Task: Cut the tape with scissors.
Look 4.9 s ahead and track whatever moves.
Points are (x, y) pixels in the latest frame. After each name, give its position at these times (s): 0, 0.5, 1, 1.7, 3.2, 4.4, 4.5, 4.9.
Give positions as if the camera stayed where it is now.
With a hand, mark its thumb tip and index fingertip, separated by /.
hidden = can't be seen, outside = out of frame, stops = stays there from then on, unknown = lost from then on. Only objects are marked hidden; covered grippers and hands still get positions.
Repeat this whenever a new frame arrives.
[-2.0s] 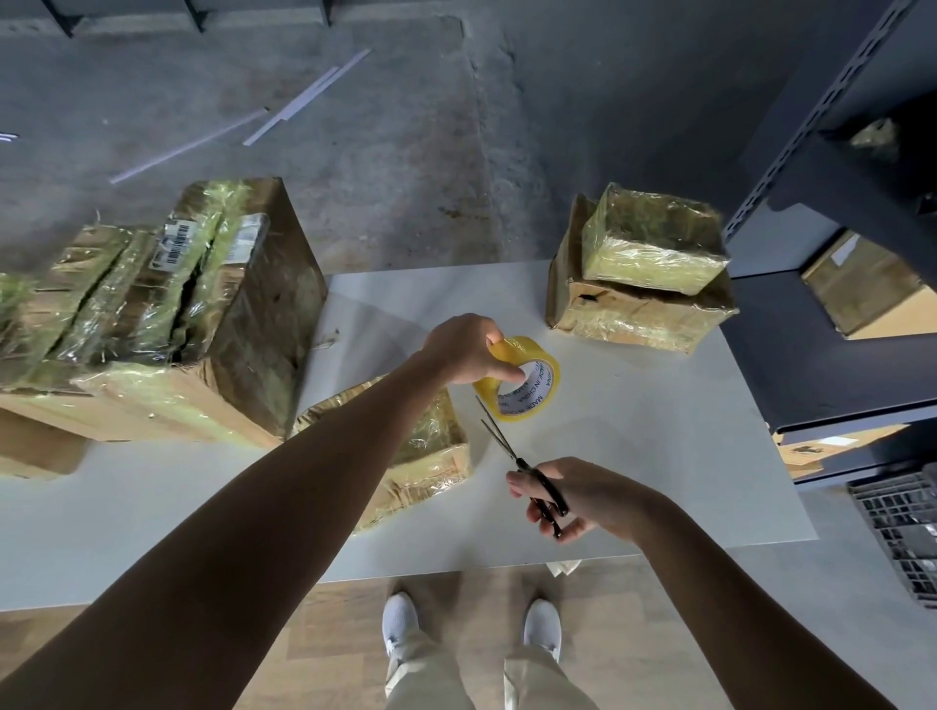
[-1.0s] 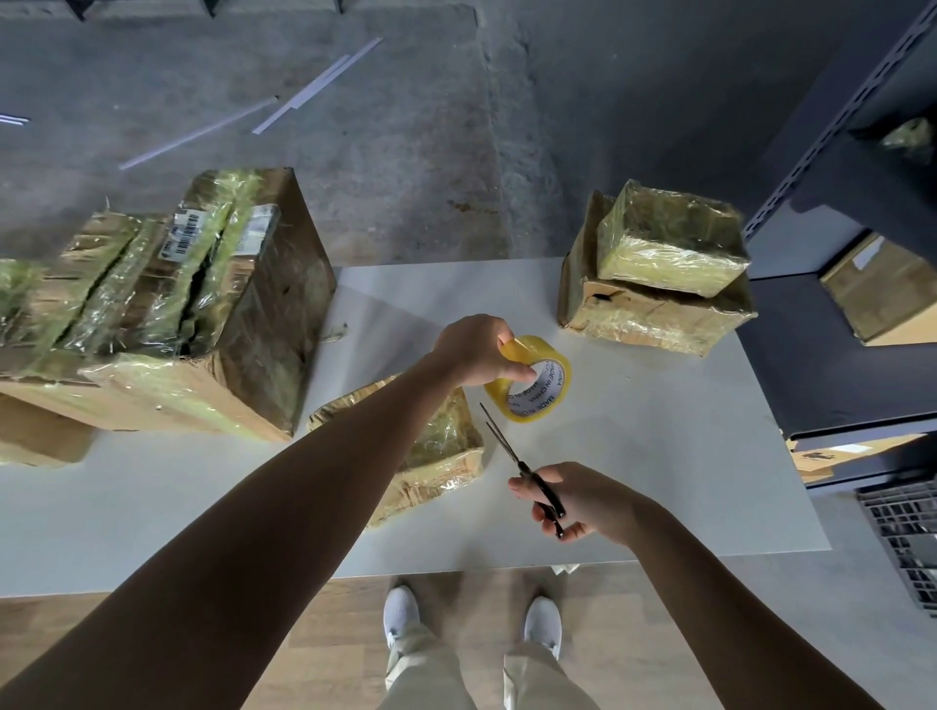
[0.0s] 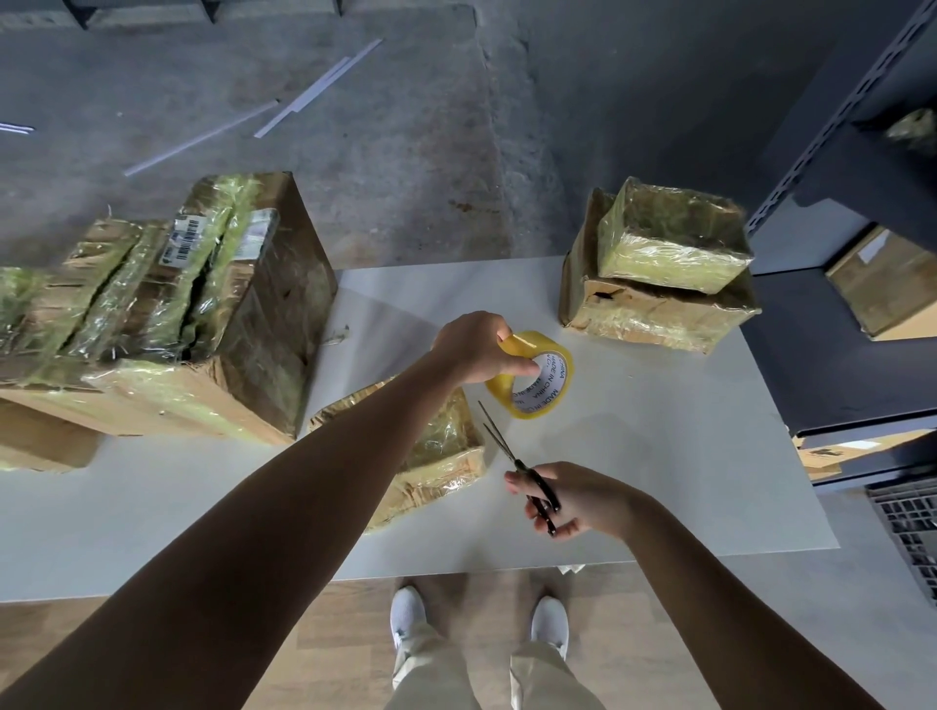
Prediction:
yellow tape roll: (533, 375) (529, 371) (527, 367) (537, 364) (533, 367) (539, 325) (541, 322) (527, 313)
black-handled scissors: (520, 467) (522, 477) (514, 456) (531, 452) (511, 426) (540, 450) (547, 439) (536, 432)
left hand: (538, 371)/(505, 340) (531, 366)/(500, 336) (530, 358)/(498, 330) (539, 355)/(505, 332) (533, 356)/(500, 340) (528, 327)/(500, 313) (532, 318)/(502, 309) (521, 300)/(493, 315)
right hand: (503, 474)/(506, 491) (507, 490)/(514, 505) (500, 466)/(499, 477) (517, 462)/(514, 473) (489, 432)/(492, 449) (530, 468)/(558, 459) (542, 463)/(568, 440) (549, 446)/(560, 427)

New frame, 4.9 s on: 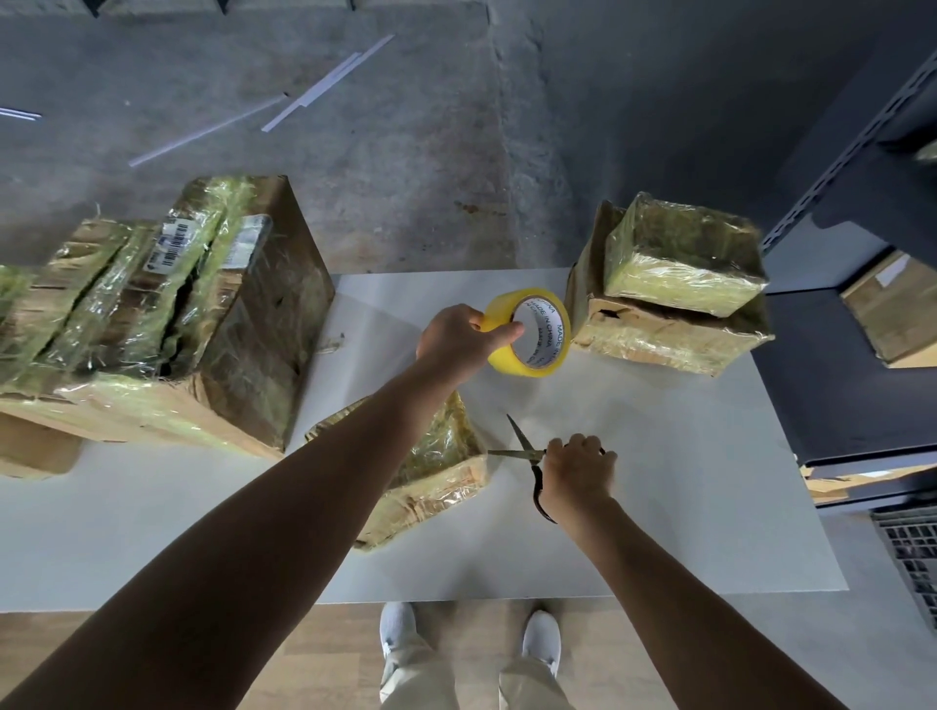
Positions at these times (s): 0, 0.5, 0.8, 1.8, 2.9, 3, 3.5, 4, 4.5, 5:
yellow tape roll: (529, 332) (531, 362) (569, 386) (577, 411) stops
black-handled scissors: (533, 457) (527, 475) stops
small taped cardboard package with label: (423, 466) (423, 466) (423, 466) (392, 459) (372, 444) (370, 450) (375, 473) (380, 437) (392, 384) (409, 381)
left hand: (522, 320)/(492, 333) (522, 331)/(496, 351) (528, 335)/(514, 340) (436, 417)/(423, 375) (371, 487)/(313, 450) (377, 501)/(302, 452) (335, 458)/(288, 427) (356, 460)/(353, 449) (362, 408)/(345, 400) (370, 393)/(358, 372)
right hand: (547, 470)/(559, 450) (564, 365)/(561, 390) (587, 402)/(585, 425) (444, 404)/(442, 422) (418, 447)/(438, 403) (417, 464)/(435, 418) (395, 427)/(445, 366) (399, 391)/(426, 347) (424, 346)/(462, 310) (452, 322)/(467, 339)

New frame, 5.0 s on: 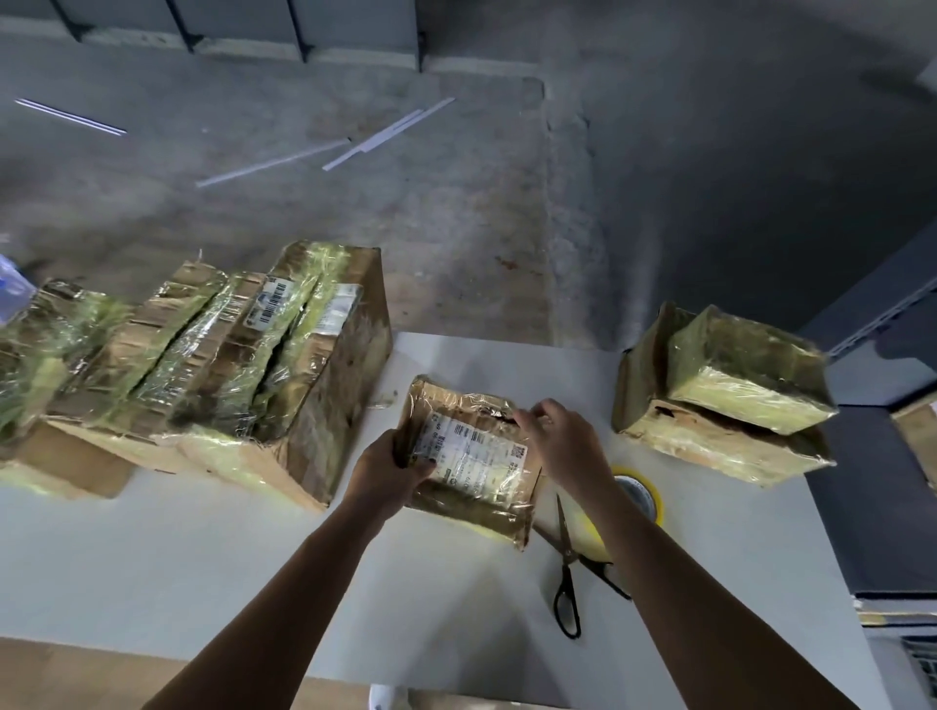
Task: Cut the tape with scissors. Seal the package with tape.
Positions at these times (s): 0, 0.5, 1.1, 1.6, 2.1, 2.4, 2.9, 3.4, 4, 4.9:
yellow tape roll: (632, 502) (632, 502) (632, 502) (632, 502) (617, 507) (613, 490) (558, 464) (520, 476) (489, 519) (443, 526)
small taped cardboard package with label: (470, 461) (437, 532) (427, 555) (434, 585) (423, 585) (433, 588) stops
left hand: (430, 467)/(420, 444) (436, 536)/(445, 473) (439, 538)/(455, 510) (460, 548)/(462, 528) (520, 539)/(524, 534) (553, 506)/(565, 507) (502, 490)/(521, 495) (468, 492)/(465, 502) (339, 496)/(341, 507) (345, 494)/(348, 514)
right hand: (519, 408)/(528, 424) (480, 475)/(478, 469) (496, 498)/(496, 498) (532, 495)/(531, 511) (643, 513)/(656, 488) (637, 502)/(642, 508) (588, 467)/(602, 459) (545, 476)/(557, 441) (507, 532)/(479, 470) (447, 560)/(423, 513)

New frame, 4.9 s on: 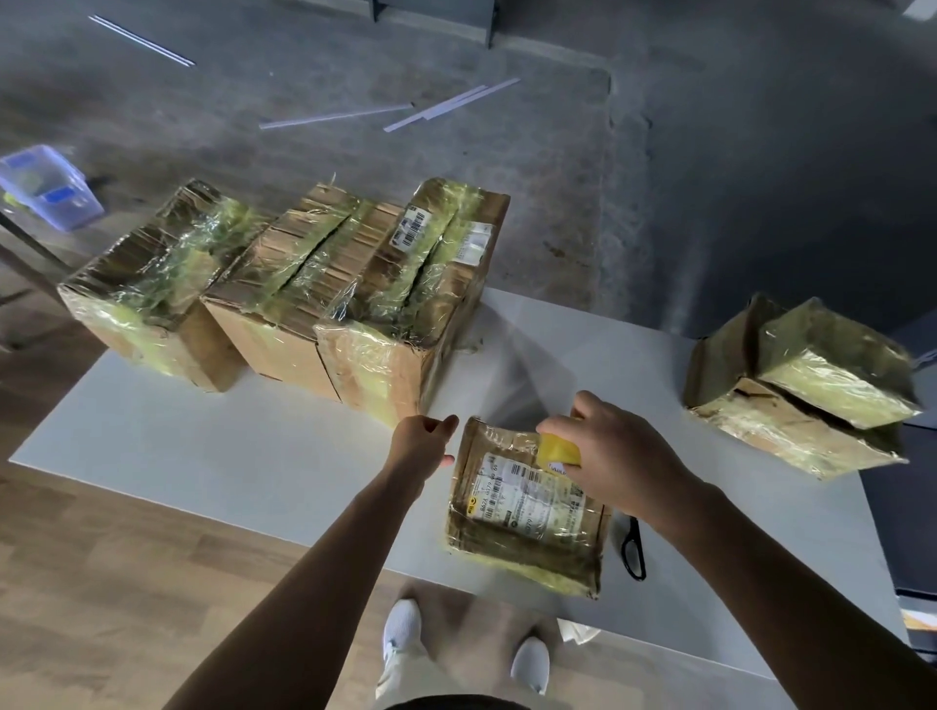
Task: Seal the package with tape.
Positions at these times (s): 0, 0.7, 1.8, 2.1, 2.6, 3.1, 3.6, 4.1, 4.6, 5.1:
yellow tape roll: (558, 451) (567, 451) (636, 473) (644, 477) (649, 479) (642, 479) (636, 479) (635, 479) (662, 480) (645, 480)
small taped cardboard package with label: (527, 507) (539, 505) (561, 517) stops
left hand: (454, 416)/(452, 434) (487, 411)/(484, 413) (576, 486)/(562, 446) (587, 491)/(564, 448) (551, 453)/(552, 438) (555, 460)/(564, 449) (570, 471)/(576, 457) (568, 474)/(582, 457) (583, 466)/(569, 462) (591, 466)/(605, 431)
right hand: (563, 479)/(545, 435) (573, 488)/(549, 429) (635, 462)/(597, 426) (648, 495)/(606, 452) (664, 471)/(609, 446) (653, 467)/(608, 449) (673, 500)/(640, 485) (663, 496)/(632, 479) (665, 500)/(635, 452) (655, 496)/(626, 459)

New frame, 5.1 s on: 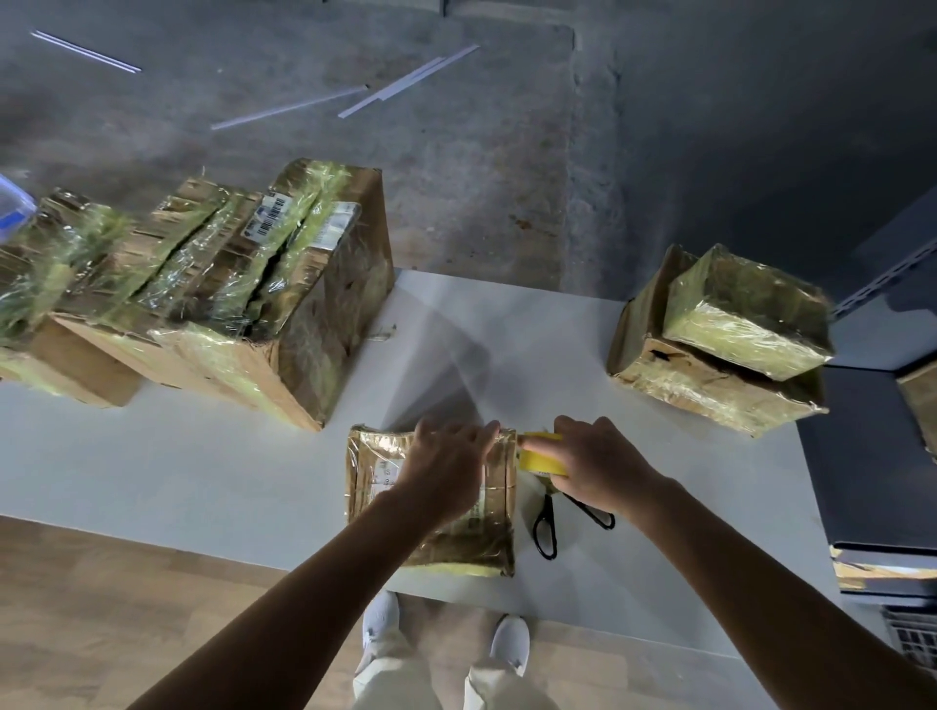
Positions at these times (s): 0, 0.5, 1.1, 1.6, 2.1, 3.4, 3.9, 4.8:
yellow tape roll: (543, 457) (559, 432) (543, 411) (516, 422) (528, 440) (529, 467) (516, 430) (478, 426)
small taped cardboard package with label: (436, 502) (441, 479) (432, 487) (435, 483) (410, 481) (424, 500) (427, 483) (410, 477)
left hand: (480, 449)/(497, 411) (474, 414)/(489, 398) (407, 409)/(420, 400) (432, 403)/(413, 374) (405, 411)/(410, 379) (500, 449)/(487, 433) (447, 413)/(456, 371) (377, 433)/(385, 381)
right hand: (553, 473)/(522, 437) (563, 455)/(535, 393) (565, 451)/(507, 396) (517, 419)/(465, 376) (526, 464)/(492, 424) (530, 476)/(503, 432) (517, 464)/(502, 409) (489, 461)/(450, 410)

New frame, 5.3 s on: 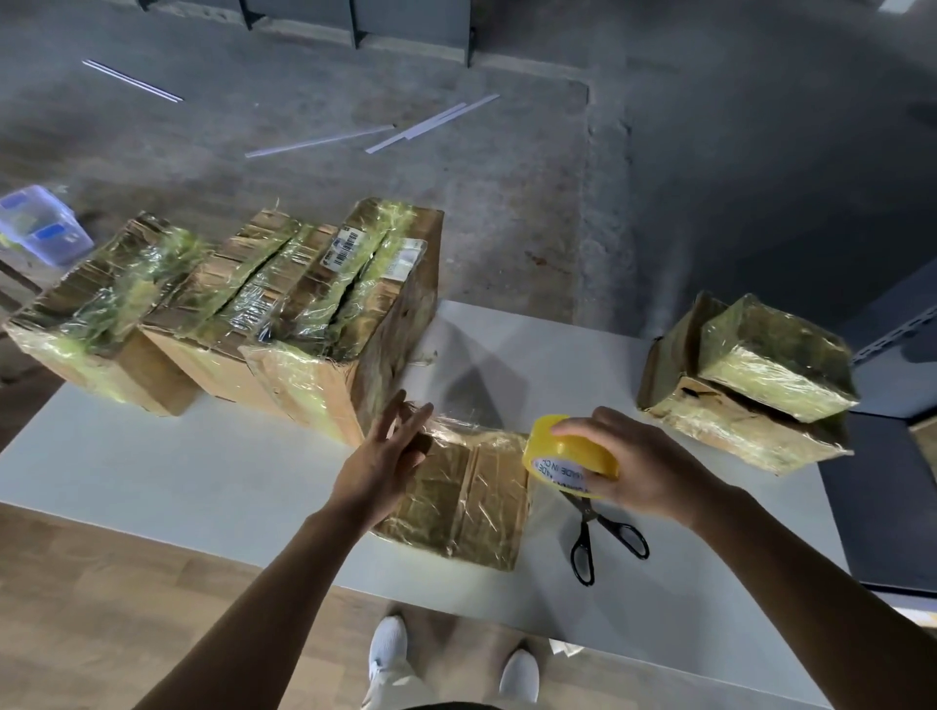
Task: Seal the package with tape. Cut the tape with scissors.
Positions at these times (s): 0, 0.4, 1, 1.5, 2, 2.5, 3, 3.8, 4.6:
yellow tape roll: (568, 457) (596, 506) (595, 503) (604, 529) (574, 518) (569, 512) (583, 466) (553, 510) (543, 492)
small taped cardboard package with label: (457, 492) (462, 508) (468, 488) (471, 489) (473, 503) (466, 508) (478, 503) (415, 503) (426, 526)
left hand: (418, 455)/(430, 402) (420, 453)/(442, 409) (420, 434)/(435, 389) (433, 433)/(440, 388) (516, 470)/(490, 445) (549, 489)/(553, 465) (544, 452)/(555, 415) (500, 454)/(505, 457) (507, 456)/(507, 442)
right hand: (575, 483)/(551, 425) (581, 502)/(559, 460) (588, 505)/(568, 463) (592, 525)/(573, 488) (564, 515)/(551, 484) (567, 518)/(552, 480) (581, 483)/(562, 434) (565, 517)/(546, 469) (566, 529)/(586, 492)

